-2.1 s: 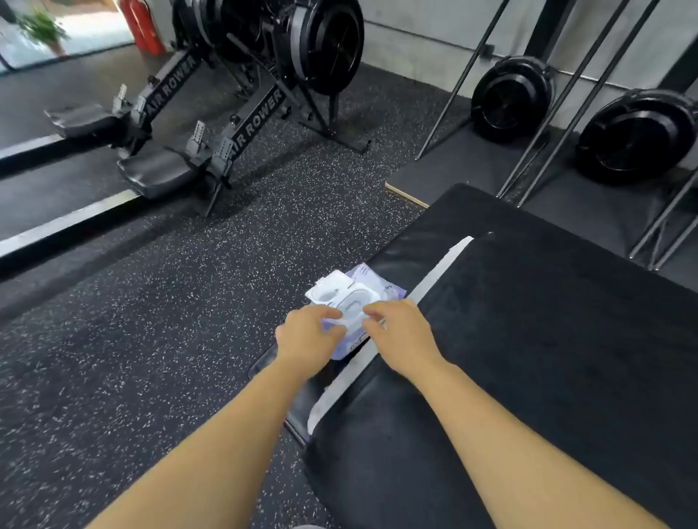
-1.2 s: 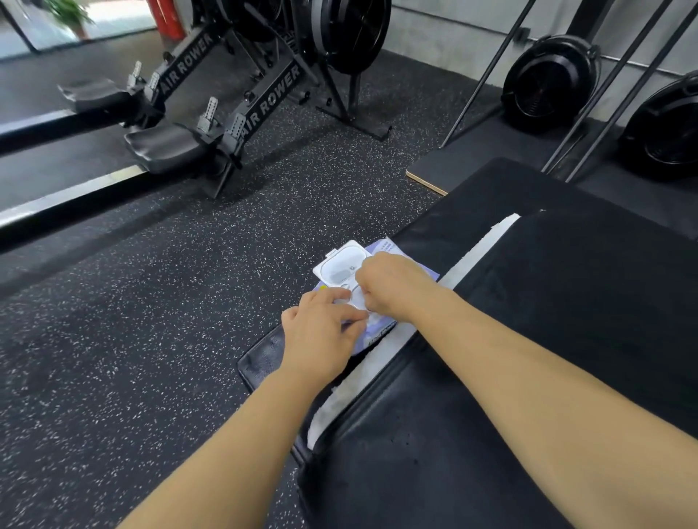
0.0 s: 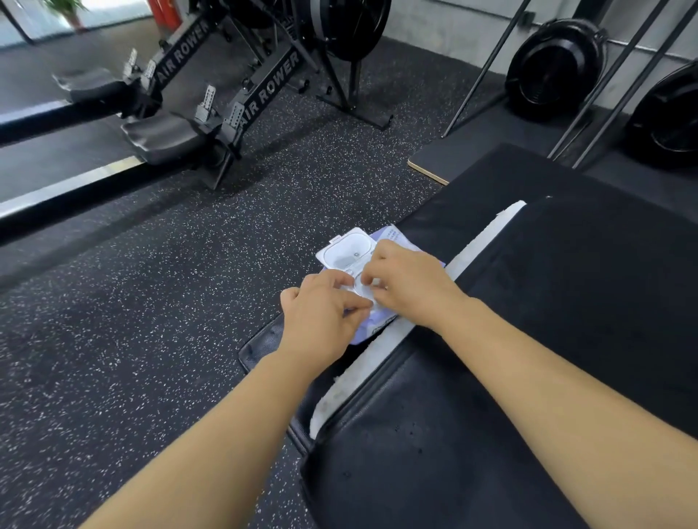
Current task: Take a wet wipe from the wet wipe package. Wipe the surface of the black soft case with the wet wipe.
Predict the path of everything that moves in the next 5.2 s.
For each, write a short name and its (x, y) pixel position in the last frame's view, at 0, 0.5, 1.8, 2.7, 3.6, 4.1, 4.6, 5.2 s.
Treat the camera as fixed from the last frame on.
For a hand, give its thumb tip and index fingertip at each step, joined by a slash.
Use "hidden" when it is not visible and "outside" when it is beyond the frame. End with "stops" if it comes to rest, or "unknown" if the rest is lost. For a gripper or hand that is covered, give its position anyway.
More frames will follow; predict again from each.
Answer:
white wet wipe: hidden hidden (381, 275) (384, 295) (429, 283) (519, 331) (504, 467) outside
purple wet wipe package: (371, 281) (367, 285) (371, 285) (369, 287) (374, 296) (370, 297) (370, 318) (370, 318)
left hand: (366, 308)/(373, 307) (366, 307)/(373, 306) (367, 305)/(375, 307) (357, 292)/(378, 300) (389, 280)/(376, 289) (442, 335)/(452, 292) (458, 417)/(459, 387) outside
right hand: (366, 282)/(361, 280) (374, 273)/(373, 277) (395, 275)/(393, 280) (369, 311)/(381, 282) (466, 266)/(459, 274) (574, 249)/(575, 281) (566, 444)/(512, 413) outside

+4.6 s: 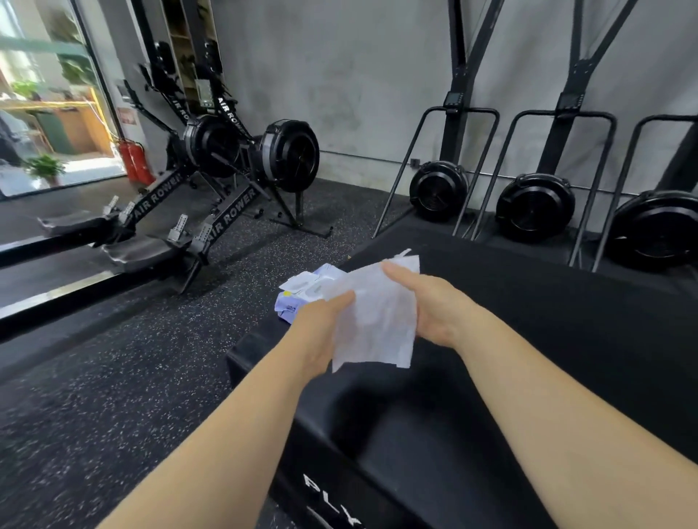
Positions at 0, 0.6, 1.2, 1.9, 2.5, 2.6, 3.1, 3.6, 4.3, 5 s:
white wet wipe: (375, 314) (342, 379) (345, 375) (335, 356) (326, 376) (324, 387) (305, 390) (313, 375) (312, 388) (342, 384)
left hand: (352, 297)/(355, 294) (326, 350)/(308, 337) (330, 357)/(308, 368) (333, 332)/(342, 339) (314, 356)/(313, 368) (312, 365)/(309, 374) (281, 354)/(292, 350) (268, 395)/(297, 375) (258, 389)/(292, 365) (286, 377)/(293, 366)
right hand: (377, 270)/(371, 285) (398, 370)/(380, 351) (366, 351)/(384, 355) (339, 361)/(339, 363) (339, 377)/(345, 376) (338, 393)/(345, 392) (289, 426)/(294, 376) (282, 411)/(288, 367) (277, 426)/(286, 379) (313, 408)/(321, 370)

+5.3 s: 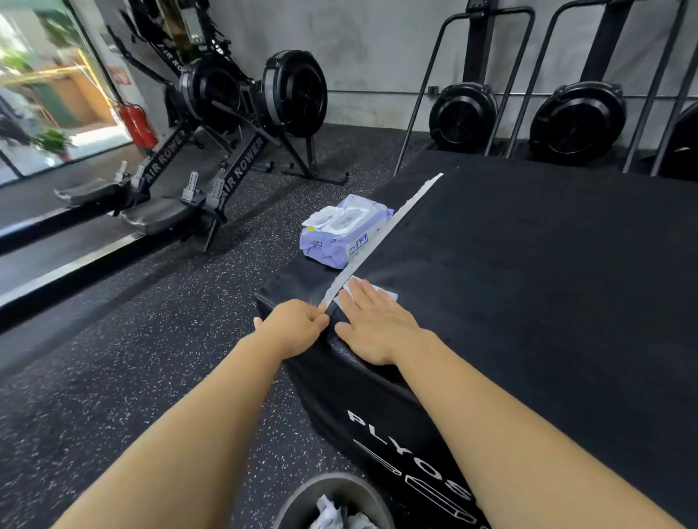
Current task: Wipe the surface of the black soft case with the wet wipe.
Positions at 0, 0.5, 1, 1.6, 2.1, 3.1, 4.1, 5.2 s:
white wet wipe: (368, 293) (434, 322) (373, 279) (462, 311) (386, 269) (397, 254) (439, 253) (483, 246)
left hand: (323, 316)/(329, 323) (325, 315)/(329, 311) (325, 312)/(325, 332) (325, 311)/(328, 315) (322, 307)/(312, 326) (375, 303)/(370, 277) (375, 302)/(369, 275) (418, 270)/(396, 255)
right hand: (339, 318)/(343, 283) (407, 350)/(402, 311) (335, 298)/(348, 266) (420, 325)/(429, 314) (352, 284)/(361, 257) (373, 268)/(377, 247) (412, 265)/(418, 261) (456, 258)/(461, 260)

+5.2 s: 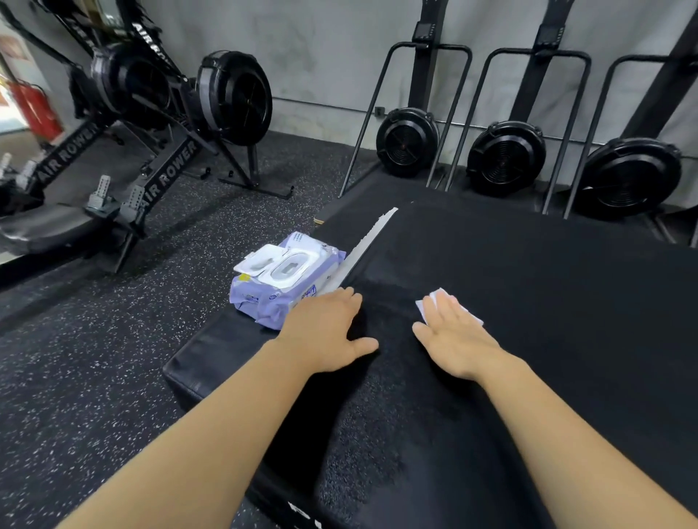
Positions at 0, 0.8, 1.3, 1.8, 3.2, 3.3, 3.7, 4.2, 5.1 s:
white wet wipe: (448, 308) (443, 287) (383, 261) (468, 280) (394, 245) (395, 246) (469, 266) (399, 233) (409, 222)
left hand: (377, 339)/(350, 317) (376, 347)/(355, 309) (378, 345)/(352, 319) (407, 332)/(379, 286) (403, 339)/(379, 272) (403, 340)/(380, 274) (401, 339)/(377, 275) (409, 282)/(395, 261) (414, 282)/(395, 240)
right hand: (418, 320)/(424, 322) (416, 298)/(420, 301) (351, 267)/(359, 262) (441, 290)/(445, 295) (362, 253)/(372, 243) (370, 255)/(376, 247) (443, 274)/(444, 274) (382, 241)/(383, 239) (391, 231)/(391, 221)

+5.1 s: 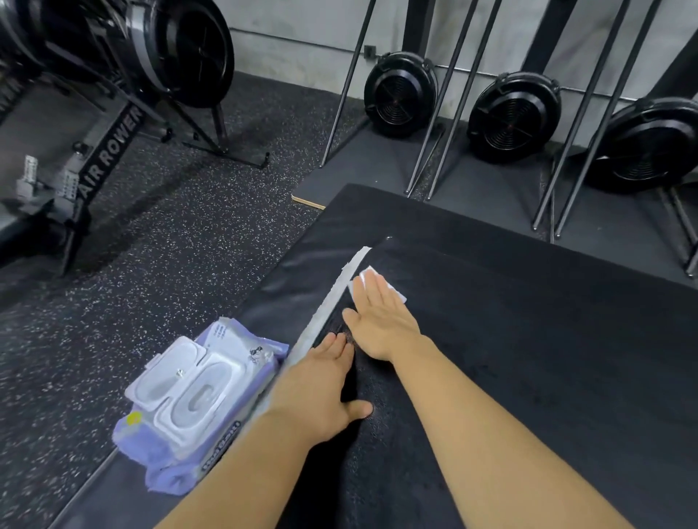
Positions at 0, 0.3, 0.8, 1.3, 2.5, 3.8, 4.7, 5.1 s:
white wet wipe: (376, 286) (449, 308) (378, 267) (460, 292) (393, 245) (530, 295) (517, 302) (462, 299)
left hand: (374, 395)/(354, 322) (374, 394)/(355, 324) (375, 391)/(355, 321) (390, 385)/(372, 303) (387, 390)/(371, 309) stops
right hand: (351, 304)/(355, 278) (421, 325)/(429, 307) (346, 280)/(360, 257) (425, 300)/(435, 295) (361, 252)/(370, 251) (502, 303)/(508, 282) (486, 317)/(494, 290) (417, 301)/(442, 286)

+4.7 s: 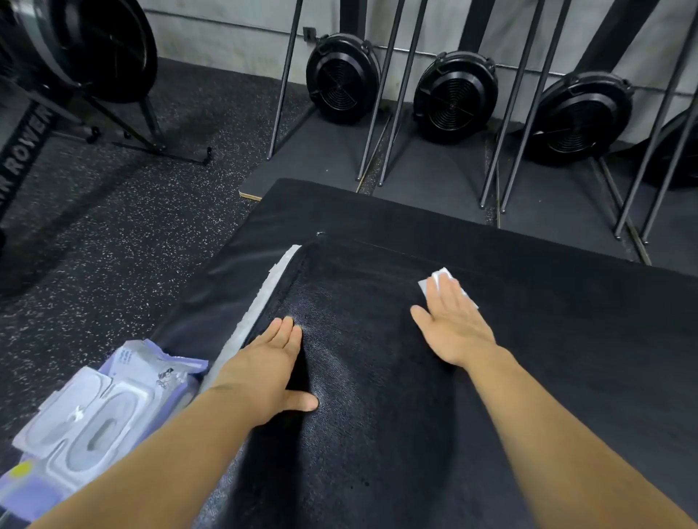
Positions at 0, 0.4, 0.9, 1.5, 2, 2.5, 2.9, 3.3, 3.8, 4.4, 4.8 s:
white wet wipe: (445, 288) (394, 291) (463, 308) (344, 310) (463, 332) (340, 330) (471, 353) (366, 355) (435, 371) (308, 419) (463, 414)
left hand: (322, 393)/(301, 310) (321, 393)/(301, 312) (322, 392)/(300, 311) (322, 394)/(300, 313) (322, 390)/(300, 313) (296, 421)/(288, 354) (291, 426)/(288, 363) (292, 430)/(289, 367) (288, 429)/(283, 373) outside/(239, 464) outside/(240, 461)
right hand: (417, 306)/(425, 277) (348, 297)/(375, 278) (437, 329)/(437, 306) (301, 330)/(324, 297) (433, 349)/(437, 327) (310, 353)/(320, 317) (451, 380)/(447, 350) (308, 376)/(343, 336) (407, 391)/(406, 361) (259, 460)/(275, 405) (438, 437)/(430, 407)

